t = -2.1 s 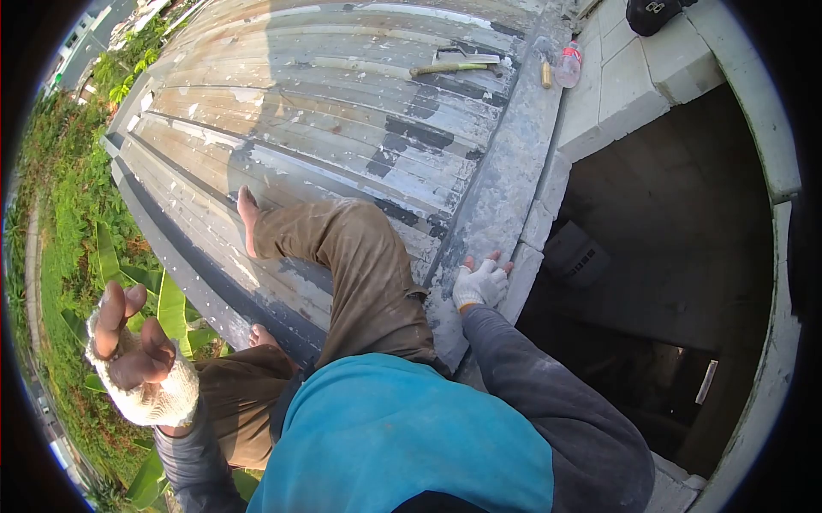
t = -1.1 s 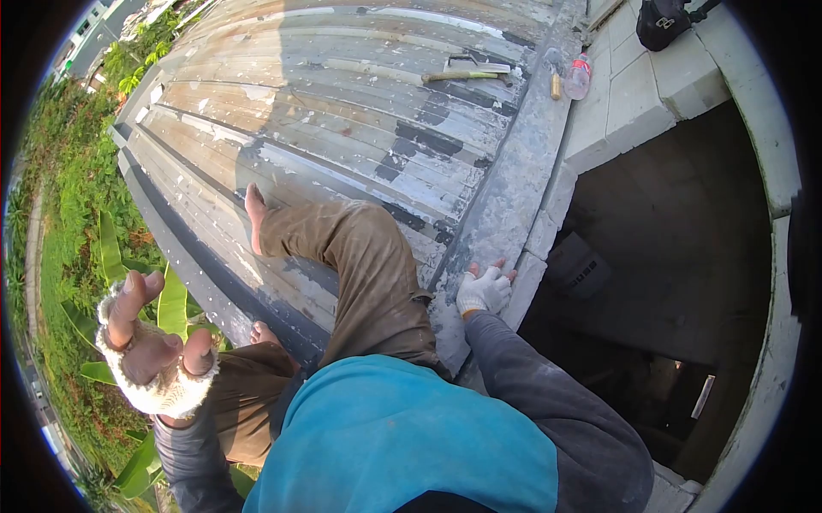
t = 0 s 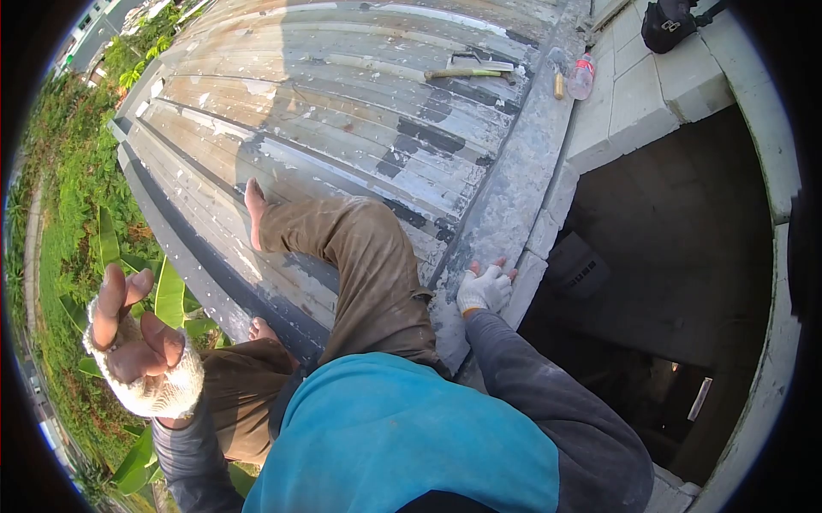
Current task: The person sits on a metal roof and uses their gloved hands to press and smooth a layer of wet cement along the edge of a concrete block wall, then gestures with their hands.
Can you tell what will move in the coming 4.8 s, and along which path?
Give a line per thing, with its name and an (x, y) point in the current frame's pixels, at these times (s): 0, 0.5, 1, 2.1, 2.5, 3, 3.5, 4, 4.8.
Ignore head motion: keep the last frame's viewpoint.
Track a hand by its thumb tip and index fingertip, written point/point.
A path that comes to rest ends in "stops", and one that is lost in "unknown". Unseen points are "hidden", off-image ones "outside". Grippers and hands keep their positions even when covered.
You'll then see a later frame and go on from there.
left hand: (148, 314)/(156, 345) (159, 316)/(158, 325) (155, 313)/(158, 345) (152, 318)/(157, 341) (155, 311)/(160, 343) (182, 313)/(172, 333) (145, 313)/(154, 347) (171, 302)/(166, 327) (172, 302)/(175, 338)

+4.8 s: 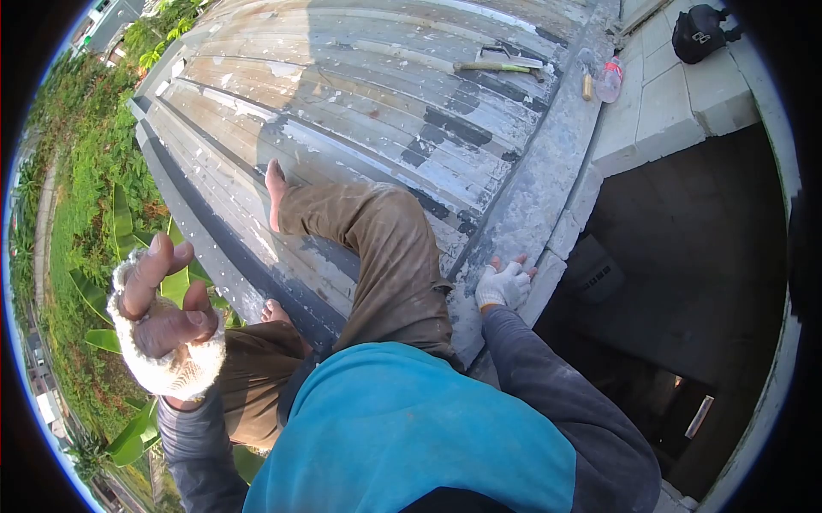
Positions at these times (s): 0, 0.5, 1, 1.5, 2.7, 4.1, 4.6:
left hand: (190, 282)/(191, 320) (184, 286)/(184, 314) (222, 282)/(194, 320) (219, 295)/(205, 315) (216, 292)/(169, 255) (166, 291)/(156, 236) (224, 293)/(201, 247)

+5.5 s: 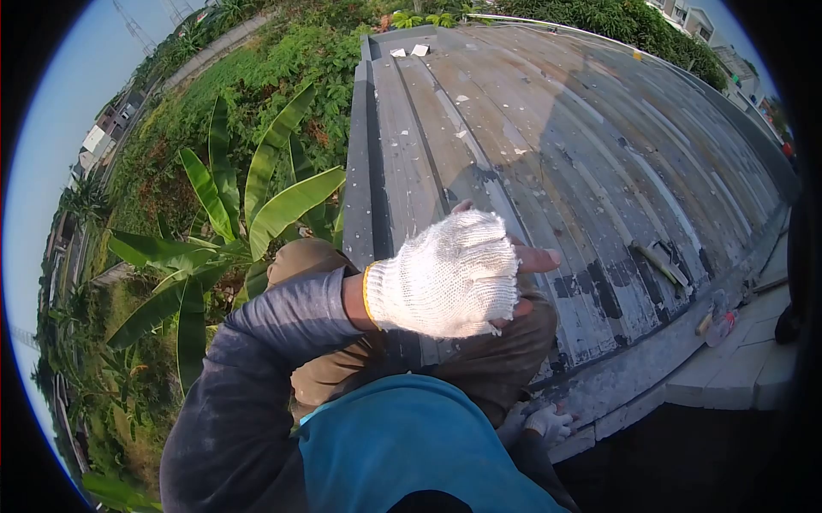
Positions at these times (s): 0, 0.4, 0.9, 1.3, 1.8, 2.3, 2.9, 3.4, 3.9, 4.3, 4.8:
left hand: (509, 298)/(552, 252) (507, 290)/(552, 253) (509, 299)/(546, 261) (511, 301)/(543, 265) (516, 305)/(551, 261) (516, 304)/(552, 255) (511, 293)/(523, 277) (504, 295)/(498, 287) (496, 292)/(497, 292) (480, 268)/(477, 292) (484, 287)/(498, 304)

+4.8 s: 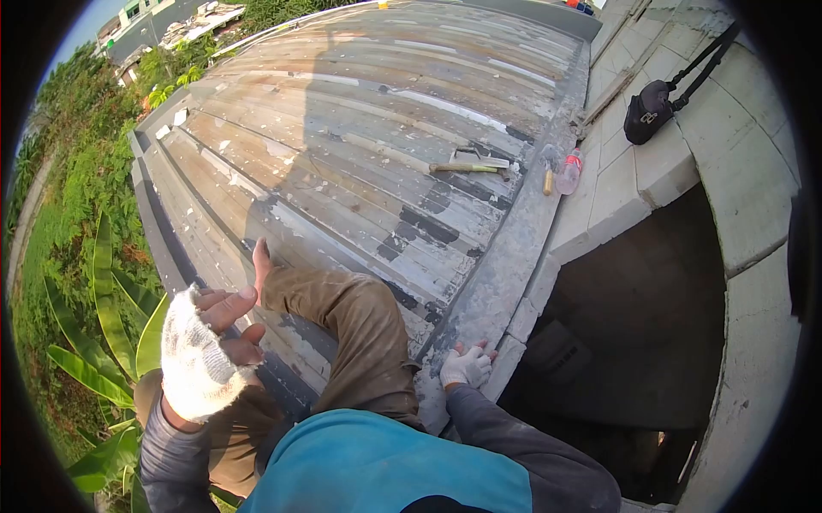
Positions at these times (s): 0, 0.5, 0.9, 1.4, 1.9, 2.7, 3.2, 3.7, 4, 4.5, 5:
left hand: (245, 339)/(251, 352) (255, 330)/(227, 354) (217, 315)/(232, 335) (237, 334)/(253, 336) (243, 341)/(261, 331) (237, 341)/(255, 332) (240, 341)/(257, 334) (240, 341)/(257, 335) (243, 339)/(254, 336) (237, 330)/(251, 334) (247, 324)/(265, 326)

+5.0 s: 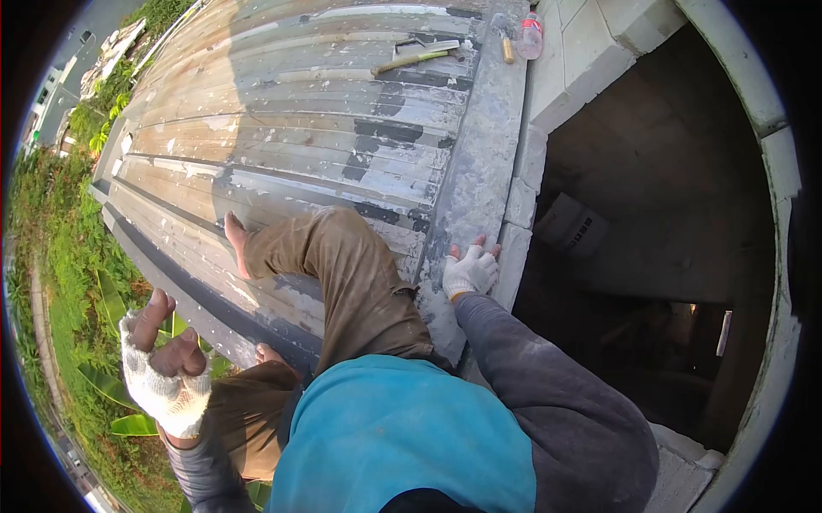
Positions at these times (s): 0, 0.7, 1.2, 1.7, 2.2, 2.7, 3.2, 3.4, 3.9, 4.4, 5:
left hand: (178, 330)/(187, 327) (179, 331)/(187, 328) (180, 333)/(187, 328) (190, 339)/(192, 335) (228, 348)/(206, 336) (231, 346)/(209, 324) (228, 349)/(208, 326) (229, 350)/(207, 321) (223, 348)/(204, 321) (228, 344)/(209, 322) (234, 350)/(209, 326)

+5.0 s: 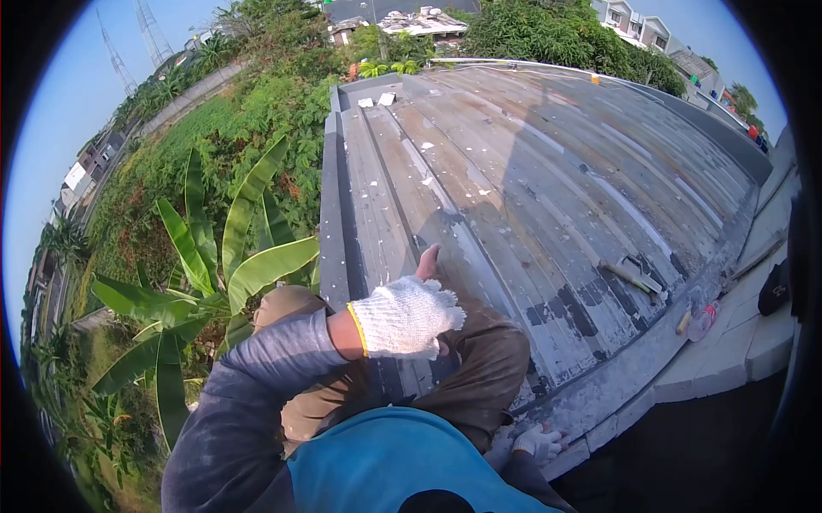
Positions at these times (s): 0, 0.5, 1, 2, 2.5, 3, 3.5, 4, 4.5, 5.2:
left hand: (436, 345)/(445, 317) (441, 347)/(445, 321) (440, 342)/(447, 317) (449, 330)/(474, 304) (453, 335)/(477, 314) (451, 335)/(464, 317) (458, 338)/(480, 325) (463, 332)/(504, 327) (436, 292)/(469, 269) (436, 301)/(475, 274)

